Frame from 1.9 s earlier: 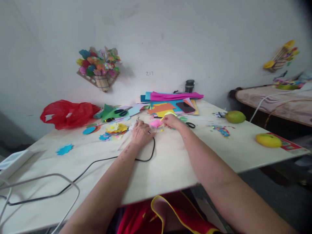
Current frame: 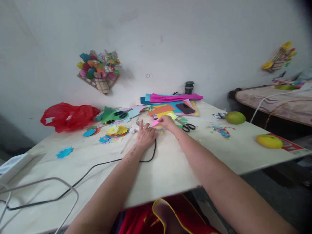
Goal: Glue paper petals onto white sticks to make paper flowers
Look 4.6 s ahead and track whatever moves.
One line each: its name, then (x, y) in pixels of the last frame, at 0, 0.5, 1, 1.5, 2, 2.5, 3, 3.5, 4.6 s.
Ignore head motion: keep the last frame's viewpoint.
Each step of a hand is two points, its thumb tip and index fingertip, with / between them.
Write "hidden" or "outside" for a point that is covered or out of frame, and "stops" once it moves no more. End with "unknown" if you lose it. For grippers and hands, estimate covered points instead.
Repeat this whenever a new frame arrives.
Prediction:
right hand: (159, 123)/(158, 122) (158, 116)/(158, 115) (162, 120)/(162, 118) (164, 125)/(162, 123) (164, 128)/(162, 124) (166, 125)/(163, 124) (162, 130)/(161, 128) (162, 129)/(161, 128) (163, 121)/(162, 122)

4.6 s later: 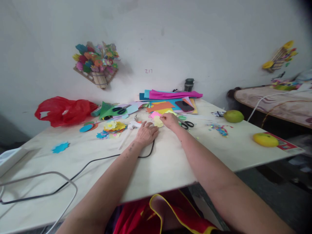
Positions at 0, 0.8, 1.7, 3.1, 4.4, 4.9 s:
pale yellow paper flower cutout: (158, 122) (156, 123) (151, 123) (136, 116) (129, 119) (129, 119)
left hand: (158, 132)/(159, 130) (143, 117)/(149, 123) (150, 123)/(148, 125) (137, 117)/(136, 117) (130, 120)/(128, 121) (129, 120)/(128, 121)
right hand: (161, 118)/(160, 119) (156, 121)/(154, 121) (156, 121)/(157, 125) (160, 123)/(161, 122) (162, 120)/(159, 120) (158, 122)/(160, 123)

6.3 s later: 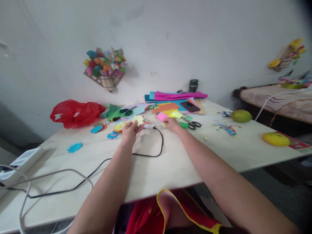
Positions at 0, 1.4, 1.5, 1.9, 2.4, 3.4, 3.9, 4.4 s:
pale yellow paper flower cutout: (138, 120) (127, 117) (130, 118) (140, 123) (144, 125) stops
white hot glue gun: (149, 126) (144, 121) (146, 121) (159, 114) (157, 117) stops
left hand: (138, 121)/(136, 122) (128, 118)/(127, 119) (130, 119)/(129, 120) (141, 124)/(139, 125) (143, 127)/(141, 127) stops
right hand: (165, 123)/(162, 123) (150, 123)/(148, 119) (151, 122)/(151, 119) (156, 121)/(157, 120) (156, 125)/(160, 124) (156, 124)/(160, 124) (156, 125)/(161, 124) (158, 125)/(163, 124)

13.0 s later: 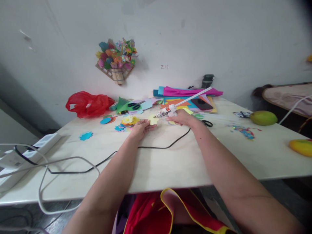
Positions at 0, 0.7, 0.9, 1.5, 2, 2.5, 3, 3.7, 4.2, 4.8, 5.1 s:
pale yellow paper flower cutout: (153, 120) (153, 120) (153, 120) (152, 119) (144, 113) (143, 113) (146, 115) stops
white hot glue gun: (169, 110) (170, 111) (169, 111) (171, 109) (165, 112) (161, 118) (166, 109) (164, 111) (164, 112) (161, 115) (161, 117)
left hand: (151, 122)/(149, 122) (151, 121)/(149, 122) (151, 122)/(150, 122) (149, 121)/(148, 121) (144, 116)/(141, 116) (143, 115)/(141, 115) (146, 117)/(144, 118) stops
right hand: (167, 120)/(171, 119) (167, 120)/(171, 119) (167, 119)/(171, 119) (168, 118)/(173, 119) (165, 119)/(167, 115) (163, 123)/(163, 119) (162, 116)/(166, 119) (160, 118)/(165, 120) (159, 118)/(164, 120) (160, 122)/(164, 119) (161, 124)/(163, 119)

